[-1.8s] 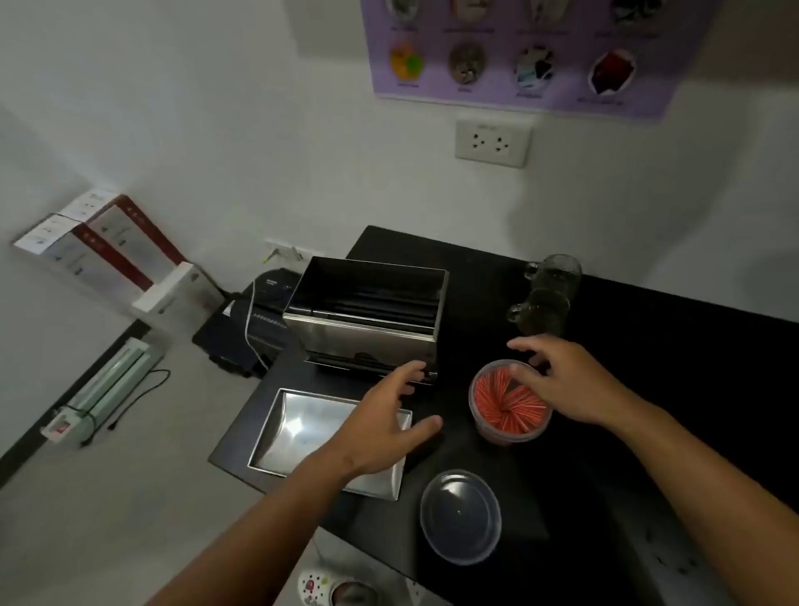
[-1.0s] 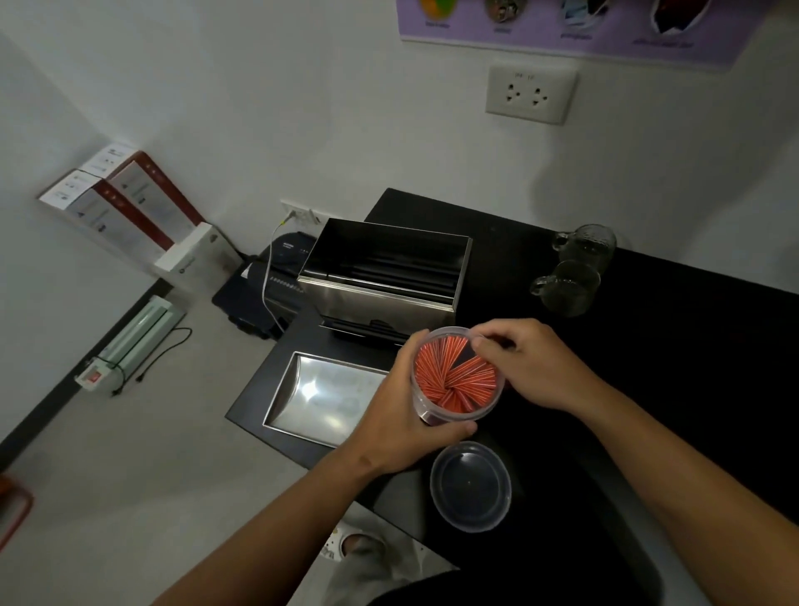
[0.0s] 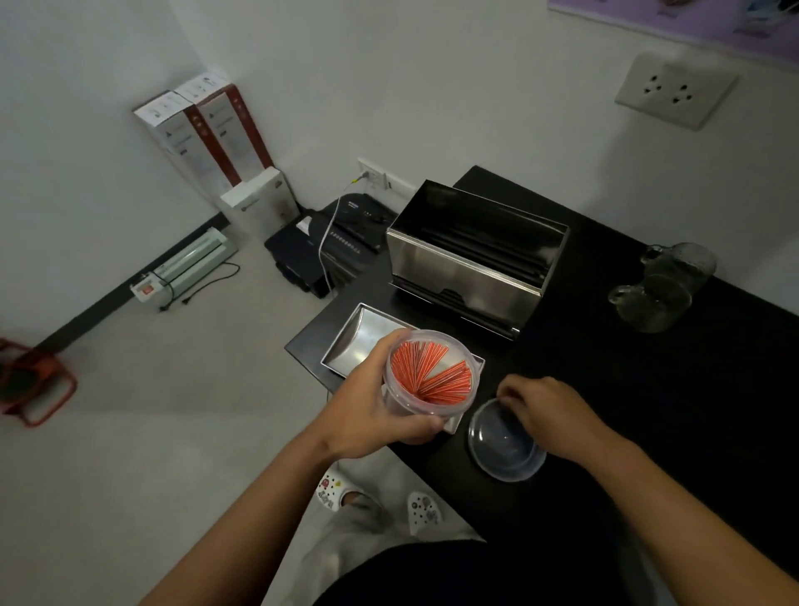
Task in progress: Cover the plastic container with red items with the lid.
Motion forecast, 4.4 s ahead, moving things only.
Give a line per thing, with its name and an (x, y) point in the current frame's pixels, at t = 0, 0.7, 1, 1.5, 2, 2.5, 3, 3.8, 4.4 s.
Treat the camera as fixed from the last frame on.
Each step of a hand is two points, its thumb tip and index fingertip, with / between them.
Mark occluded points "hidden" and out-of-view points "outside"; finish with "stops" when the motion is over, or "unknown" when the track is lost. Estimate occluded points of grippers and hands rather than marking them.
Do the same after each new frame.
clear plastic container of red stirrers: (431, 377) (392, 363) (374, 355) (361, 353) (344, 360) (325, 355) (328, 333) (336, 341) (364, 308)
round clear plastic lid: (506, 440) (430, 327) (396, 306) (359, 309) (340, 308) (327, 306) (312, 279) (284, 296) (300, 266)
left hand: (437, 419)/(422, 336) (399, 402)/(378, 316) (401, 371)/(366, 293) (370, 338)/(351, 283) (352, 328)/(340, 281) (340, 324)/(324, 275) (319, 305)/(297, 265) (306, 327)/(313, 257) (332, 273)/(334, 234)
right hand: (503, 396)/(500, 401) (449, 332)/(439, 307) (416, 343)/(402, 312) (388, 343)/(376, 315) (376, 338)/(358, 308) (362, 332)/(344, 312) (350, 324)/(370, 264) (343, 389)/(339, 309) (362, 365)/(395, 266)

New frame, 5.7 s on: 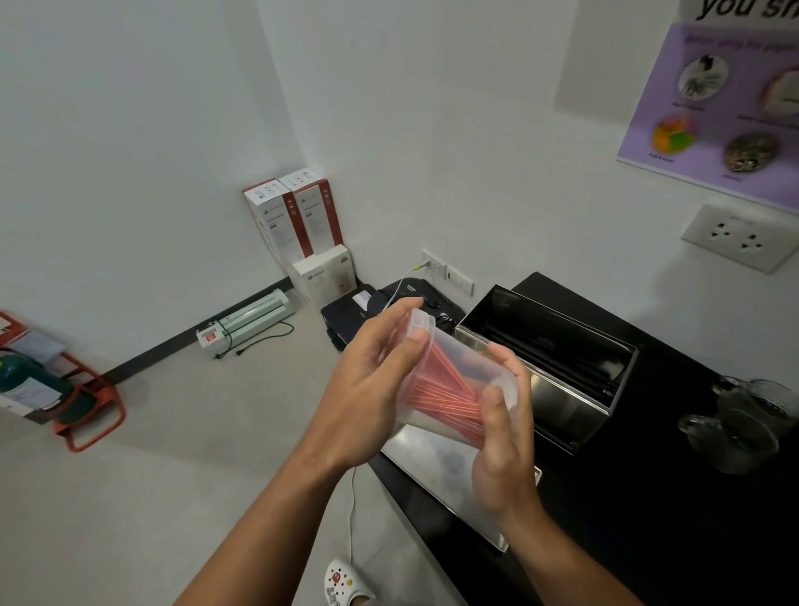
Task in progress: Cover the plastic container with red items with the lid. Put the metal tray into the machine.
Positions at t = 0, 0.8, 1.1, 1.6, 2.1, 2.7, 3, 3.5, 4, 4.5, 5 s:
clear plastic container of red stirrers: (454, 390) (450, 418) (454, 410) (453, 405) (452, 407) (433, 416) (479, 431) (599, 481) (654, 533) (646, 536) (646, 536)
round clear plastic lid: (415, 342) (415, 383) (406, 375) (411, 378) (415, 393) (425, 409) (479, 426) (599, 479) (655, 530) stops
left hand: (429, 335)/(426, 298) (435, 392)/(436, 340) (424, 372)/(423, 334) (432, 380)/(426, 335) (421, 367)/(409, 332) (391, 384)/(408, 370) (448, 397)/(465, 396) (557, 448)/(584, 447) (612, 488)/(614, 479) (540, 455)/(541, 438) (422, 460)/(422, 473)
right hand: (489, 387)/(487, 345) (467, 373)/(423, 401) (467, 406)/(477, 365) (485, 392)/(469, 374) (478, 373)/(452, 370) (473, 376)/(463, 376) (503, 416)/(500, 403) (621, 458)/(612, 448) (675, 511)/(666, 502) (636, 456)/(633, 435) (485, 445)/(493, 415)

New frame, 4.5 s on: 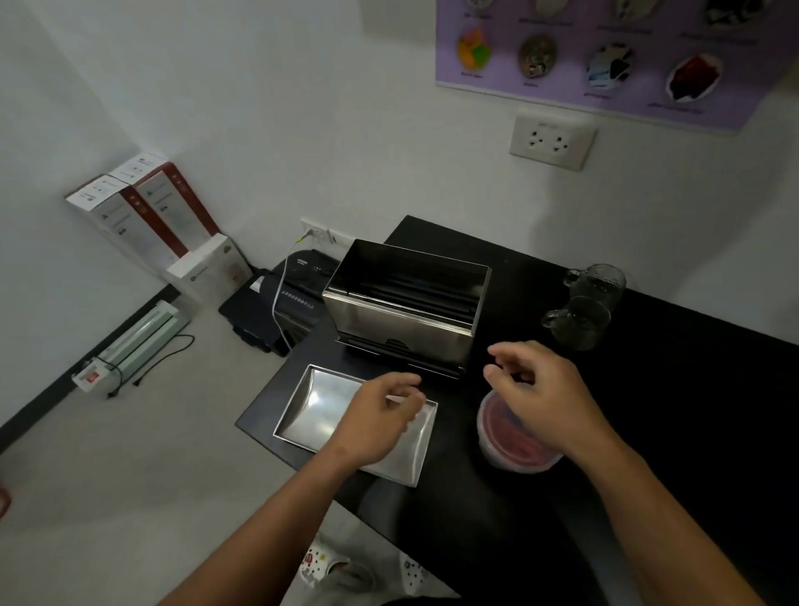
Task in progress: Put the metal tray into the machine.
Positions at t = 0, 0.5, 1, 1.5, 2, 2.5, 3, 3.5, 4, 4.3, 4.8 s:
shiny metal tray cover: (343, 419) (343, 419) (315, 435) (278, 433) (237, 417) (227, 380) (317, 329) (351, 270) (366, 231) (385, 240) (392, 247)
left hand: (418, 392)/(419, 376) (315, 436)/(321, 448) (325, 445)/(330, 457) (282, 440)/(288, 438) (247, 406)/(255, 405) (246, 338)/(240, 354) (304, 341)/(292, 319) (330, 287)/(323, 283) (341, 244)/(333, 250) (357, 254)/(343, 265) (365, 256)/(354, 255)
right hand: (489, 366)/(486, 348) (368, 401)/(375, 369) (362, 411)/(373, 377) (338, 413)/(345, 381) (322, 477)/(315, 421) (358, 395)/(350, 403) (432, 301)/(434, 274) (451, 267)/(452, 245) (442, 238)/(463, 214) (455, 252)/(477, 231) (465, 271)/(484, 251)

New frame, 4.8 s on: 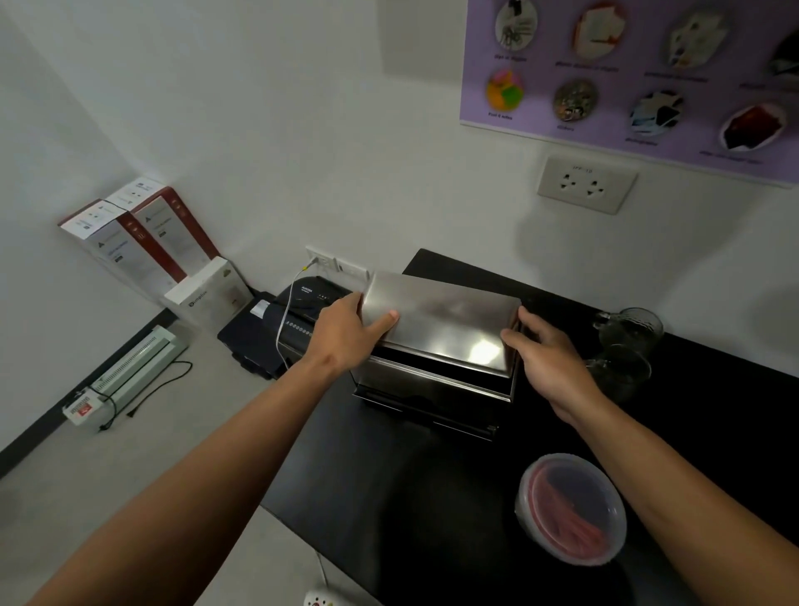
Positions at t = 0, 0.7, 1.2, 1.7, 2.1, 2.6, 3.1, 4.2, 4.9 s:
shiny metal tray cover: (438, 321) (439, 330) (438, 335) (441, 341) (434, 335) (434, 335) (434, 335) (438, 338) (424, 332)
left hand: (393, 310)/(379, 306) (393, 325)/(384, 302) (392, 333)/(379, 309) (412, 356)/(393, 310) (456, 397)/(467, 352) (454, 390)/(466, 350) (454, 387)/(463, 350) (431, 365)/(425, 342) (403, 316)/(406, 294)
right hand: (504, 329)/(521, 304) (502, 345)/(524, 314) (502, 354)/(523, 320) (507, 382)/(502, 339) (509, 414)/(500, 354) (510, 413)/(503, 360) (510, 413)/(501, 363) (488, 387)/(483, 349) (431, 336)/(438, 303)

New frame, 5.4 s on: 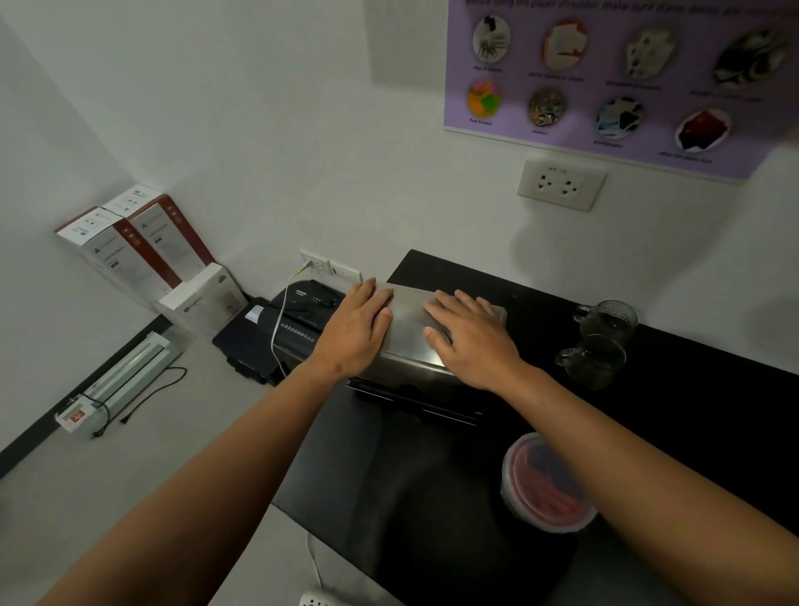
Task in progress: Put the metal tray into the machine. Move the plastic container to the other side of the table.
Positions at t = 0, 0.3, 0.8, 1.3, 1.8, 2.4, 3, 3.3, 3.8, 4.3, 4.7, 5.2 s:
clear plastic container of red stirrers: (544, 489) (544, 489) (544, 489) (544, 489) (544, 489) (544, 489) (544, 489) (544, 489) (544, 489) (546, 483) (540, 466) (524, 386)
round clear plastic lid: (549, 485) (549, 485) (549, 485) (549, 485) (549, 485) (549, 485) (549, 485) (549, 485) (549, 485) (549, 480) (544, 463) (529, 375)
shiny metal tray cover: (412, 324) (420, 325) (422, 326) (423, 320) (441, 268) (447, 241) stops
stainless steel straw dispenser: (415, 380) (415, 380) (415, 379) (416, 373) (433, 317) (436, 287) (438, 282) stops
left hand: (387, 310)/(387, 289) (378, 331)/(365, 294) (374, 335)/(355, 310) (374, 321)/(366, 315) (400, 267)/(393, 272) (407, 241)/(400, 240) (409, 236)/(400, 226) (408, 238)/(404, 232) (398, 292)/(376, 272) (514, 499)/(509, 417) (547, 494)/(544, 427) (520, 398)/(517, 361)
right hand: (428, 326)/(427, 300) (444, 341)/(466, 303) (455, 357)/(497, 322) (447, 355)/(486, 327) (463, 296)/(493, 288) (462, 260)/(515, 252) (466, 258)/(524, 242) (467, 259)/(524, 245) (536, 345)/(536, 311) (572, 509)/(555, 419) (564, 515)/(561, 408) (542, 410)/(540, 349)

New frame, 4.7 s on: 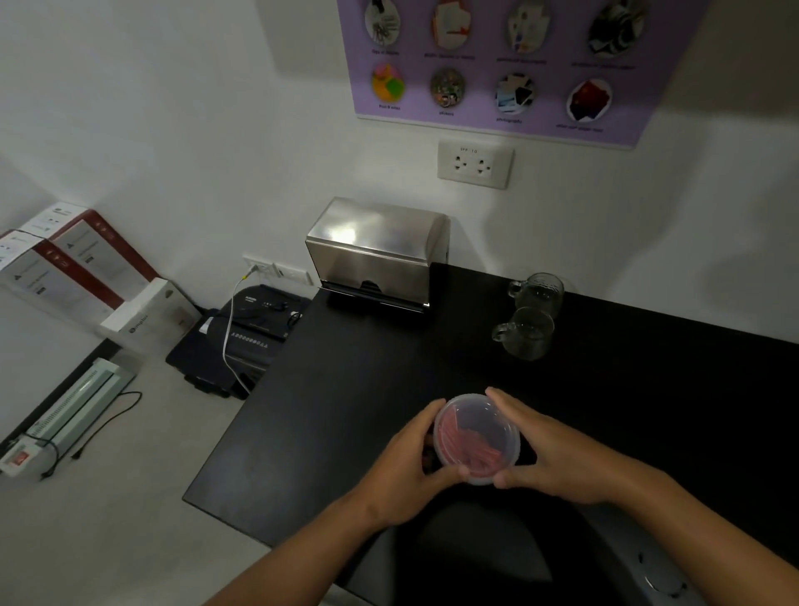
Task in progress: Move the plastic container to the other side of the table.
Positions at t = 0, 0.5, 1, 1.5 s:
clear plastic container of red stirrers: (476, 441) (459, 366) (462, 323) (476, 286)
round clear plastic lid: (477, 437) (462, 355) (465, 311) (479, 273)
left hand: (473, 467)/(467, 403) (450, 377)/(444, 341) (453, 321)/(445, 291) (464, 291)/(461, 266)
right hand: (492, 485)/(488, 383) (470, 387)/(467, 328) (464, 337)/(466, 297) (480, 296)/(479, 263)

